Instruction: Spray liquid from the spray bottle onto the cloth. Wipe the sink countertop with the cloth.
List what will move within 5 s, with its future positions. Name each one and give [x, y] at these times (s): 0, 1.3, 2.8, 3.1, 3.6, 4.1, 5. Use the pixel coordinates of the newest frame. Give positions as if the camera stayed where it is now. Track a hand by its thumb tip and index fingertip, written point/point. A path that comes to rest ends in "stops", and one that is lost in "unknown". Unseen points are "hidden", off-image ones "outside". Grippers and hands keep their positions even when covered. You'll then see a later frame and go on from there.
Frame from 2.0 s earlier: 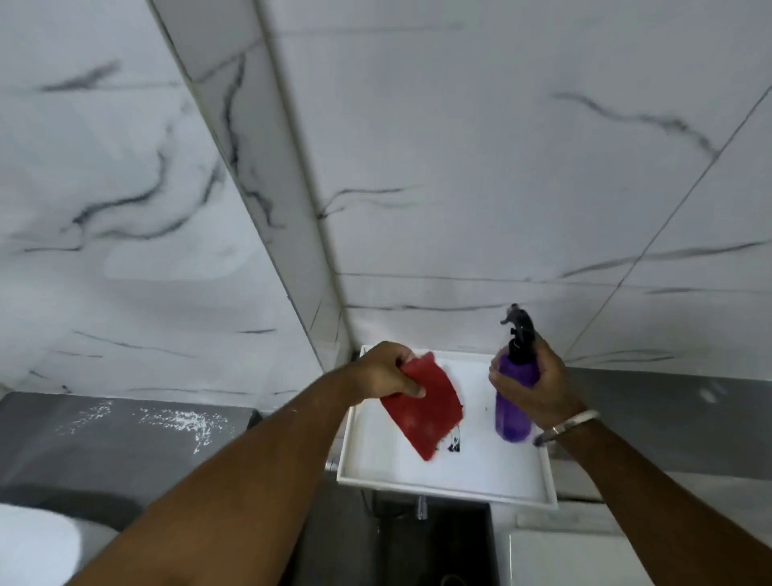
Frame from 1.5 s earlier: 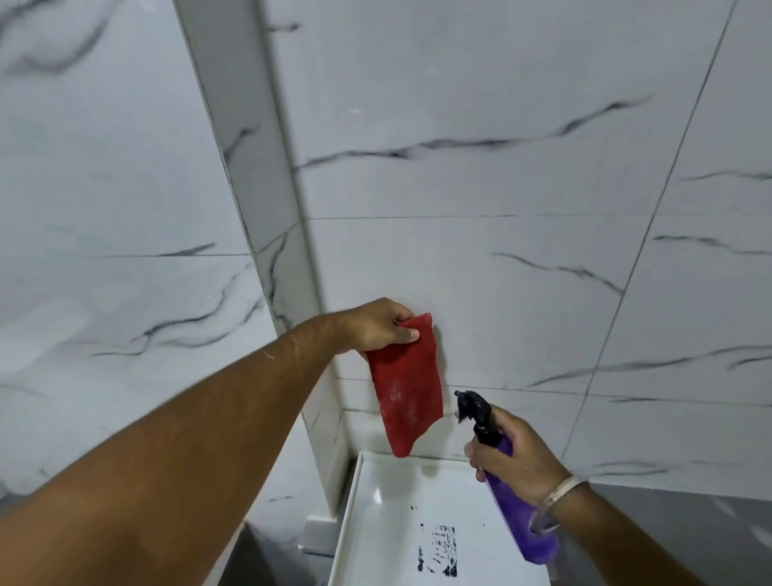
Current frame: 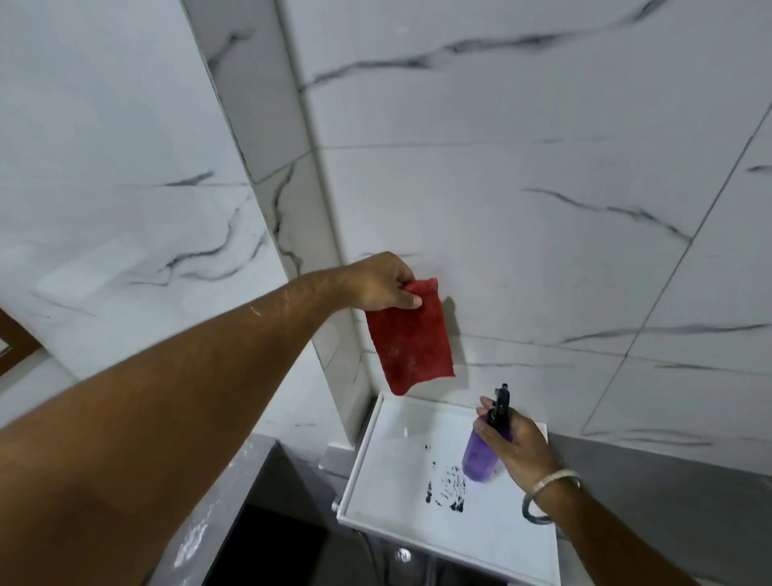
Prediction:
red cloth: [411, 340] [109, 416] [220, 449] [172, 443] [221, 455] [218, 456] outside
left hand: [419, 303]/[413, 304] [68, 406]/[81, 390] [52, 436]/[56, 415] [54, 437]/[57, 416] [56, 437]/[54, 420] [90, 464]/[72, 446] outside
right hand: [475, 426]/[476, 414] [137, 436]/[139, 421] [222, 467]/[210, 446] [164, 457]/[157, 437] [220, 464]/[208, 441] [213, 480]/[208, 458] outside

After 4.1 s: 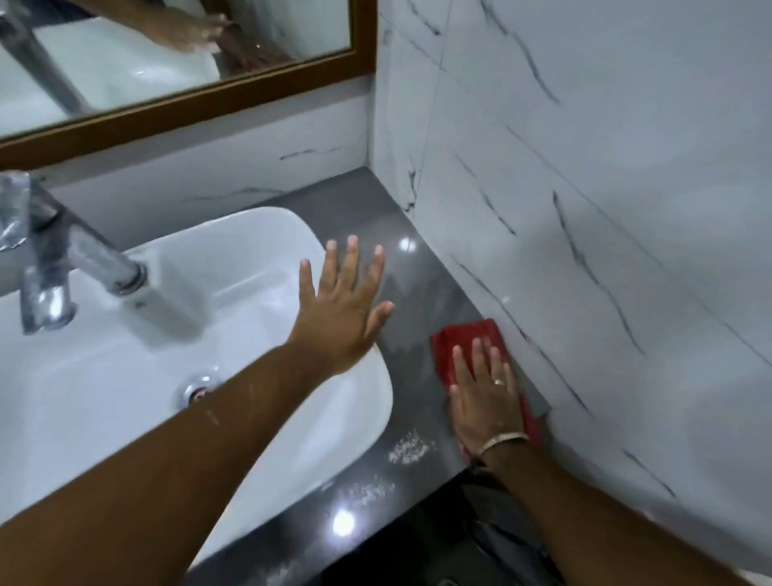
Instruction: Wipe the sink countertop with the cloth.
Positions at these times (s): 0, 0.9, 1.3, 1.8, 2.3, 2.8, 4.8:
red cloth: [476, 369] [363, 482] [387, 466] [269, 556] [309, 530] [338, 515] outside
left hand: [388, 298]/[374, 250] outside/[37, 514] outside/[31, 513] outside/[32, 517] outside/[42, 519] outside/[33, 512] unknown
right hand: [457, 390]/[458, 353] [309, 548]/[310, 485] [371, 480]/[371, 443] [268, 580]/[264, 519] [333, 547]/[326, 486] [325, 582]/[336, 522] outside

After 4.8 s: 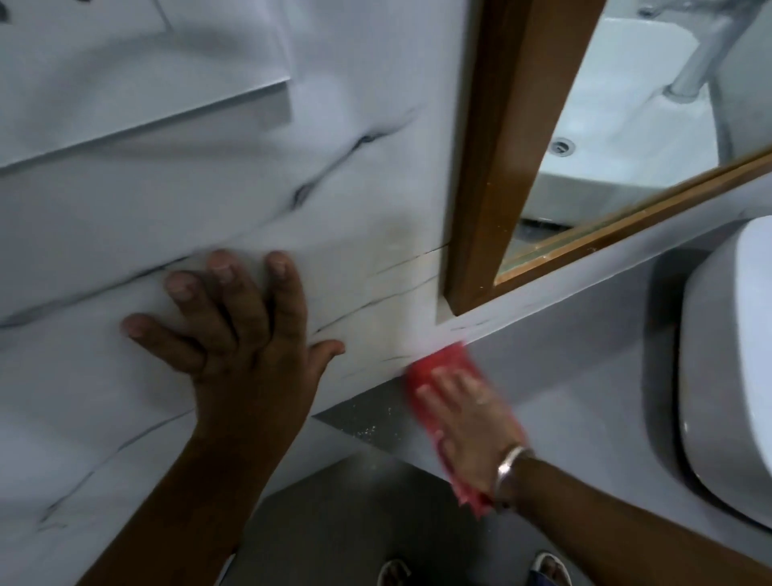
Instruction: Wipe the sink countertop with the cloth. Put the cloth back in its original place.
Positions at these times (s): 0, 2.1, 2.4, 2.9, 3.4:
red cloth: [452, 411] [564, 490] [538, 493] outside hidden
left hand: [339, 338]/[238, 267] [340, 390]/[275, 323] [504, 474]/[502, 401] outside/[721, 581] unknown
right hand: [446, 435]/[432, 387] [529, 530]/[489, 465] [583, 498]/[580, 434] outside unknown

